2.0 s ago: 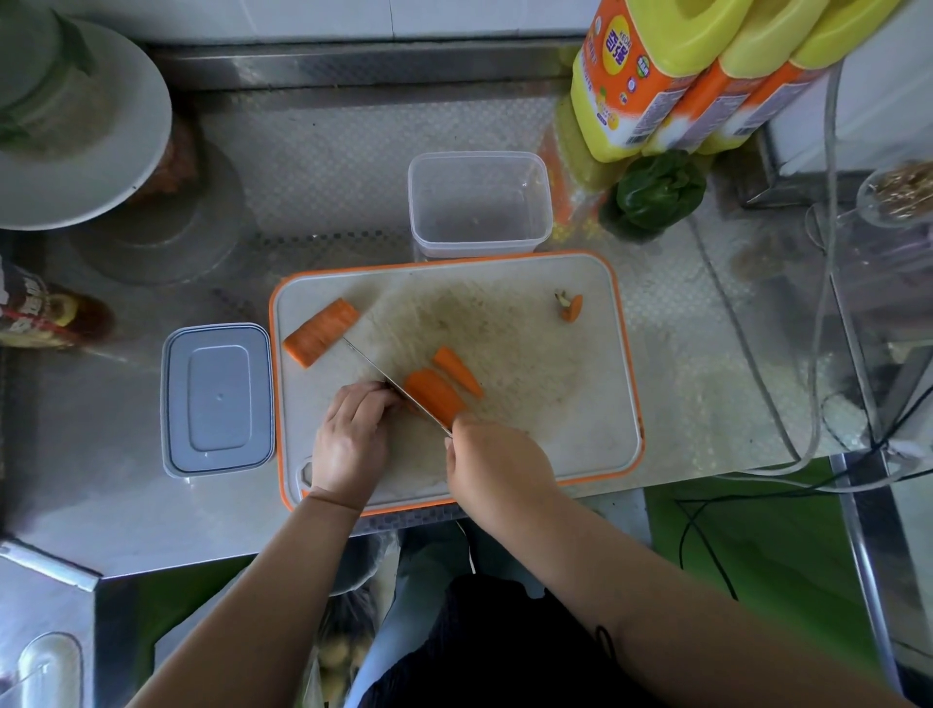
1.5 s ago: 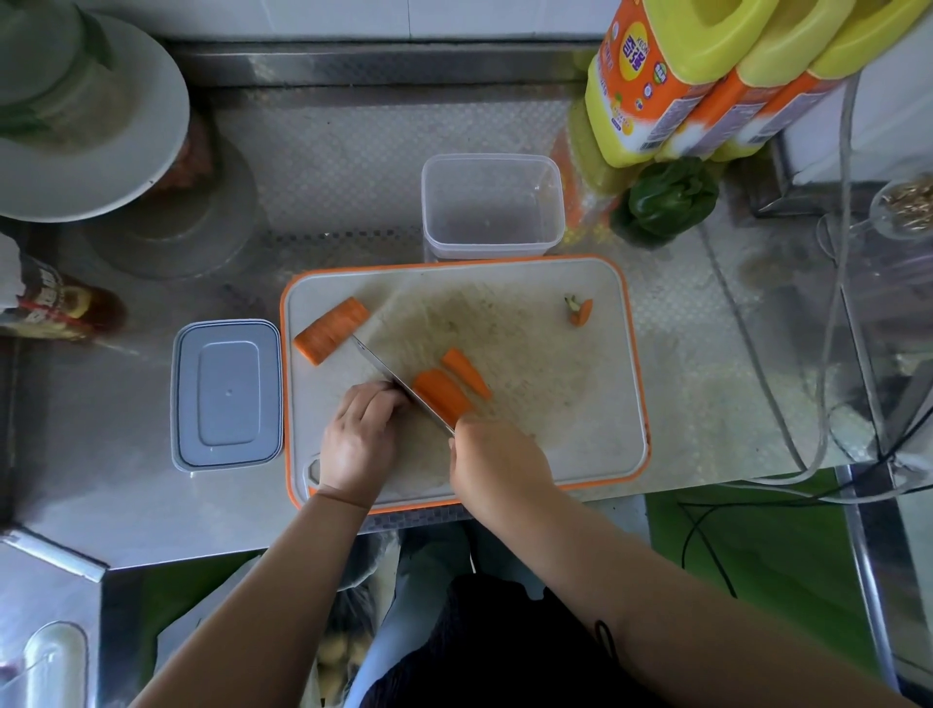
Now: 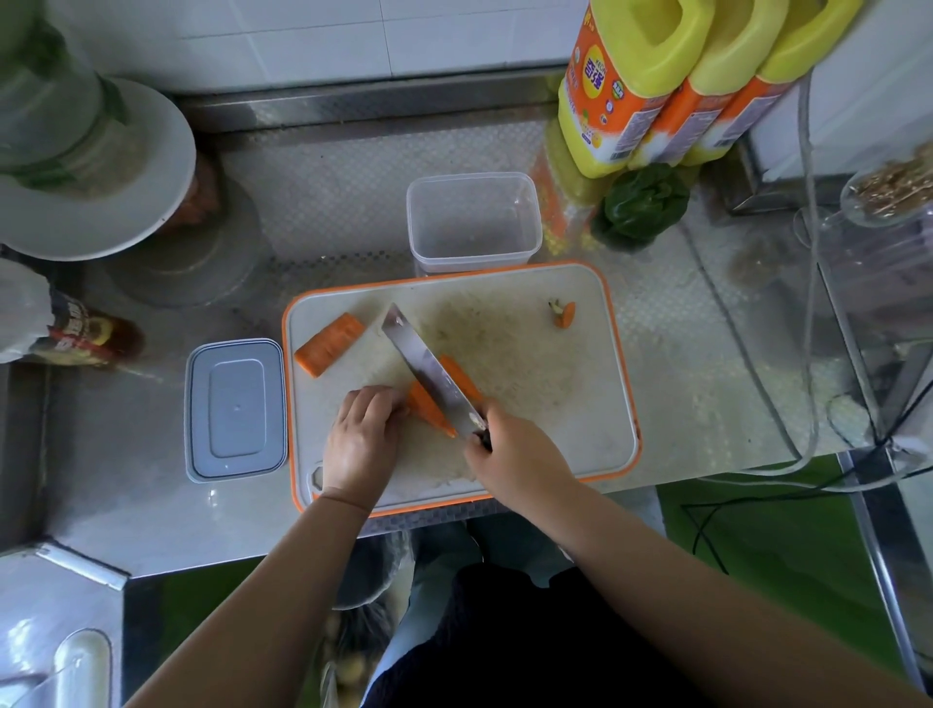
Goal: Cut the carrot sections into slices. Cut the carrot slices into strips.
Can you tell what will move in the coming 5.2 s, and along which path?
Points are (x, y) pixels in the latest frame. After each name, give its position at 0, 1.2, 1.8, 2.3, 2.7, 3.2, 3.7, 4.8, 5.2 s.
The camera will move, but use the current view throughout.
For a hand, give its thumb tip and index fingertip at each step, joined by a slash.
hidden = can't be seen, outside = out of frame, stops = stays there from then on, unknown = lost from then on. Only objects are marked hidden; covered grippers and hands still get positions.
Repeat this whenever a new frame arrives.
steel kitchen cleaver: (434, 374) (509, 349) (508, 349) (501, 358) (484, 369) (490, 360) (500, 356) (471, 366) (472, 359)
bunch of carrot slices and strips: (430, 406) (448, 407) (448, 407) (449, 408) (449, 409) (446, 411) (452, 411) (475, 402) (476, 400)
left hand: (394, 409)/(398, 401) (448, 369)/(469, 357) (436, 375)/(460, 366) (452, 396)/(457, 371) (449, 418)/(443, 378) (448, 380)/(462, 365) (449, 389)/(467, 375) (479, 382)/(485, 383) (475, 383)/(484, 382)
right hand: (472, 432)/(479, 432) (543, 405)/(543, 394) (544, 405)/(545, 395) (537, 412)/(538, 406) (517, 410)/(528, 419) (521, 406)/(531, 416) (530, 403)/(540, 414) (528, 415)/(524, 415) (530, 418)/(521, 412)

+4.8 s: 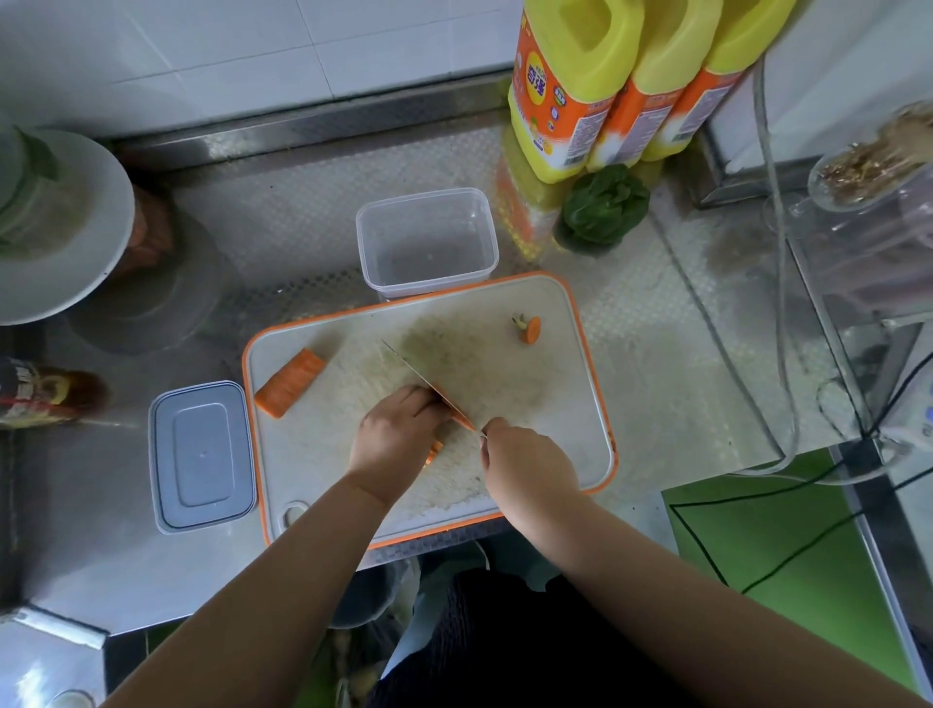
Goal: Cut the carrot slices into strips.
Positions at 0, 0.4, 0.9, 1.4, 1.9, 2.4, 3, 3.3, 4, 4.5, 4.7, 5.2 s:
steel kitchen cleaver: (436, 393) (437, 384) (441, 386) (439, 394) (435, 389) (433, 391) (433, 389) (435, 383) (435, 387) (416, 405) (409, 414) (419, 411)
bunch of carrot slices and strips: (442, 429) (444, 427) (446, 430) (444, 427) (443, 426) (446, 420) (445, 421) (442, 420) (410, 438) stops
left hand: (444, 409)/(452, 408) (442, 409)/(451, 407) (440, 409)/(445, 410) (437, 413)/(441, 409) (436, 411)/(440, 409) (441, 415)/(442, 413) (437, 426)/(438, 420) (431, 430)/(431, 423) (386, 462)/(396, 409) (401, 458)/(389, 429) (399, 452)/(391, 429) (407, 447)/(400, 432)
right hand: (497, 439)/(494, 438) (500, 441)/(492, 434) (485, 426)/(489, 430) (497, 444)/(495, 441) (503, 439)/(493, 432) (486, 440)/(482, 427) (486, 432)/(475, 420) (486, 435)/(479, 418) (484, 436)/(480, 425) (470, 445)/(468, 437) (463, 453)/(464, 450) (469, 447)/(467, 434)

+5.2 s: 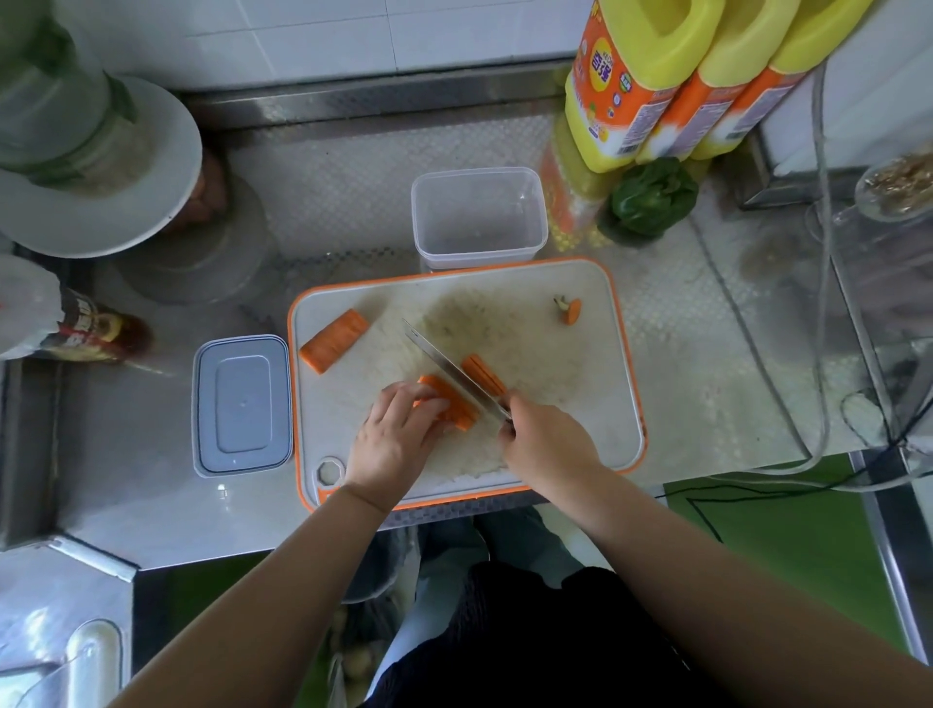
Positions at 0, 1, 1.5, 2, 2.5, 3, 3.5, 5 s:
steel kitchen cleaver: (459, 378) (435, 387) (431, 381) (441, 375) (429, 385) (437, 377) (439, 385) (436, 393)
right hand: (507, 416)/(503, 405) (496, 429)/(493, 428) (504, 431)/(492, 408) (494, 415)/(496, 414) (497, 427)/(494, 427) (501, 422)/(492, 420) (482, 417)/(495, 430) (500, 439)/(495, 432)

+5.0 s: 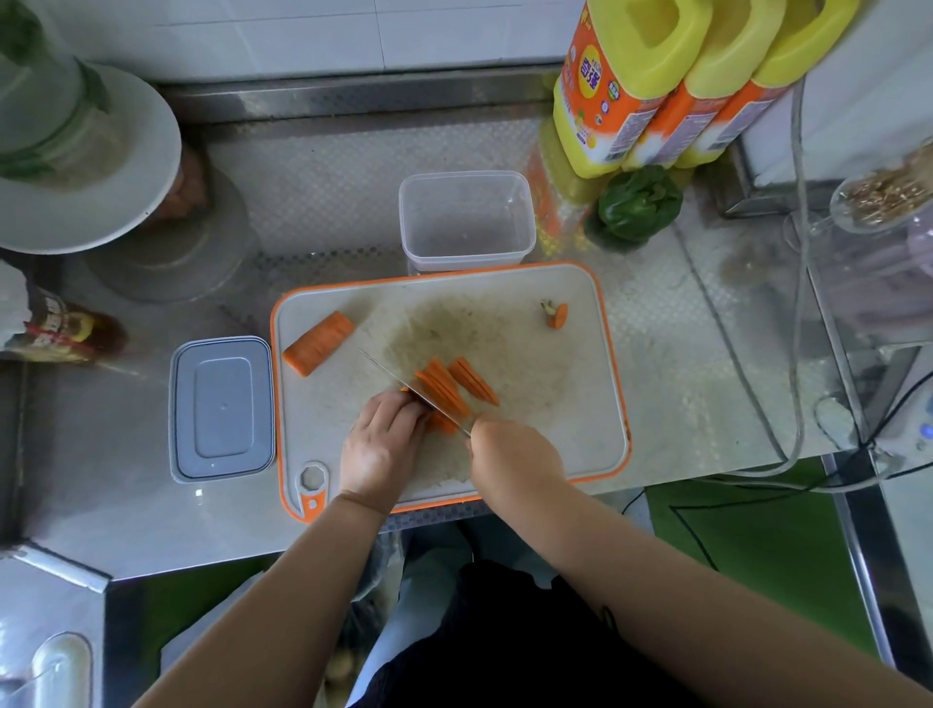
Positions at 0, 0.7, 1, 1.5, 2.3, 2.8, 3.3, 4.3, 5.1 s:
left hand: (419, 407)/(417, 402) (418, 414)/(415, 414) (420, 413)/(416, 411) (421, 414)/(418, 410) (409, 423)/(414, 411) (413, 420)/(413, 414) (402, 425)/(409, 417) stops
right hand: (488, 444)/(482, 436) (464, 424)/(481, 432) (471, 435)/(480, 440) (488, 444)/(479, 441) (460, 436)/(476, 446) (482, 445)/(476, 441) (463, 431)/(484, 448) (476, 444)/(473, 440) (459, 439)/(468, 443)

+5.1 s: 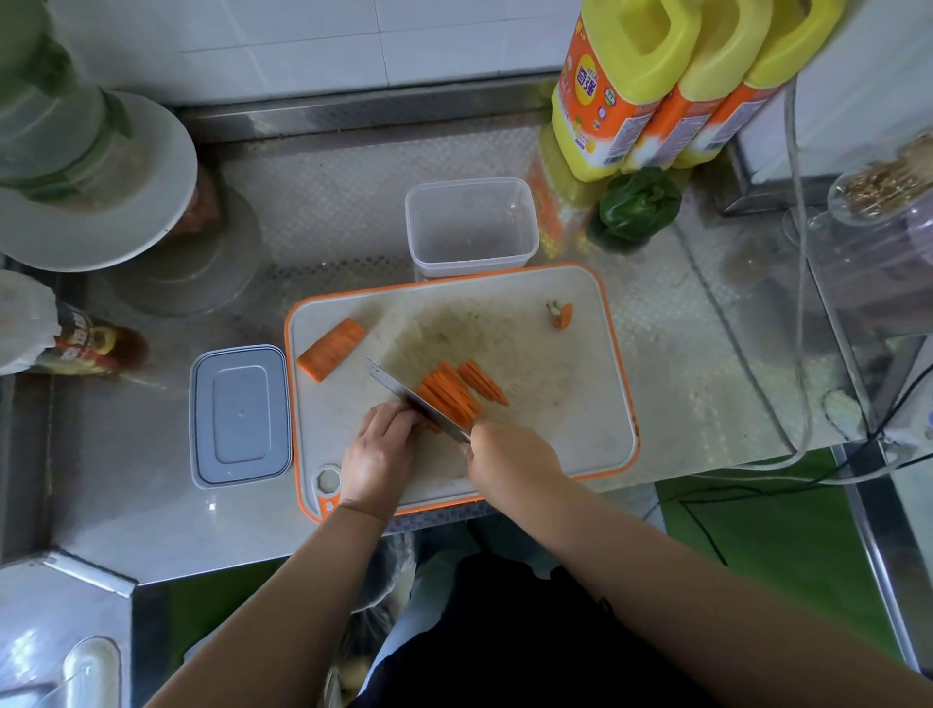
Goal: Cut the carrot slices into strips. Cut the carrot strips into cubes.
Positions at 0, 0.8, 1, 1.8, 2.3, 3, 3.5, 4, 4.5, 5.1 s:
steel kitchen cleaver: (420, 404) (426, 384) (433, 385) (419, 419) (419, 412) (413, 410) (449, 390) (511, 327) (520, 336) (502, 343)
bunch of carrot slices and strips: (450, 397) (448, 397) (451, 400) (451, 400) (451, 400) (451, 400) (451, 400) (459, 384) stops
left hand: (409, 424)/(414, 418) (390, 423)/(403, 402) (399, 430)/(396, 415) (393, 423)/(399, 425) (389, 426)/(403, 420) (390, 429)/(398, 427) (411, 415)/(407, 411) (478, 369)/(392, 406) (489, 368)/(403, 393) (466, 390)/(427, 371)
right hand: (470, 438)/(479, 443) (469, 427)/(485, 439) (481, 431)/(493, 443) (469, 451)/(472, 455) (458, 449)/(471, 471) (454, 452)/(469, 480) (494, 432)/(505, 442) (546, 375)/(554, 391) (563, 370)/(576, 388) (548, 375)/(562, 384)

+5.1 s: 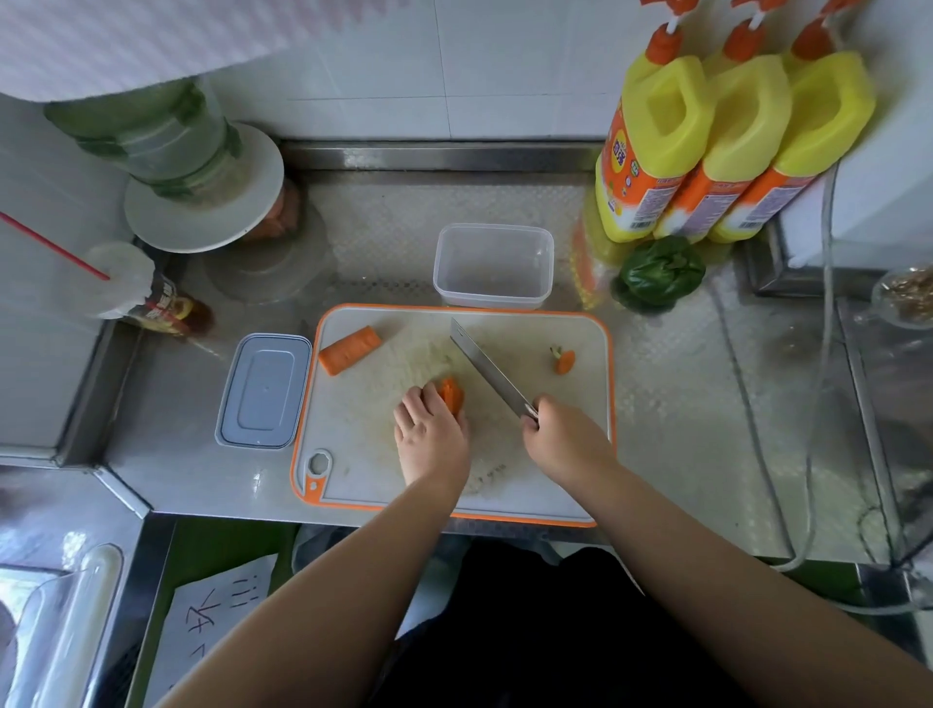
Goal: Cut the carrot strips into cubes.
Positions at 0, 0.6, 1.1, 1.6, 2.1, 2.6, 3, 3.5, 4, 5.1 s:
steel kitchen cleaver: (493, 374) (475, 391) (469, 389) (467, 387) (467, 384) (465, 392) (464, 389) (463, 386) (450, 397) (456, 383)
bunch of carrot slices and strips: (448, 399) (457, 413) (447, 416) (443, 408) (440, 407) (446, 408) (443, 410) (447, 412) (455, 419) (449, 412)
left hand: (457, 412)/(426, 387) (452, 435)/(440, 387) (464, 425)/(418, 388) (462, 414)/(423, 387) (455, 415)/(429, 391) (454, 425)/(446, 416) (447, 420)/(433, 406) (448, 418)/(443, 414) stops
right hand: (530, 413)/(541, 424) (514, 426)/(523, 435) (507, 425)/(518, 433) (503, 421)/(515, 431) (499, 422)/(510, 431) (499, 428)/(509, 435) (499, 427)/(507, 437) (499, 423)/(508, 434) (490, 430)/(496, 437) (486, 423)/(502, 433)

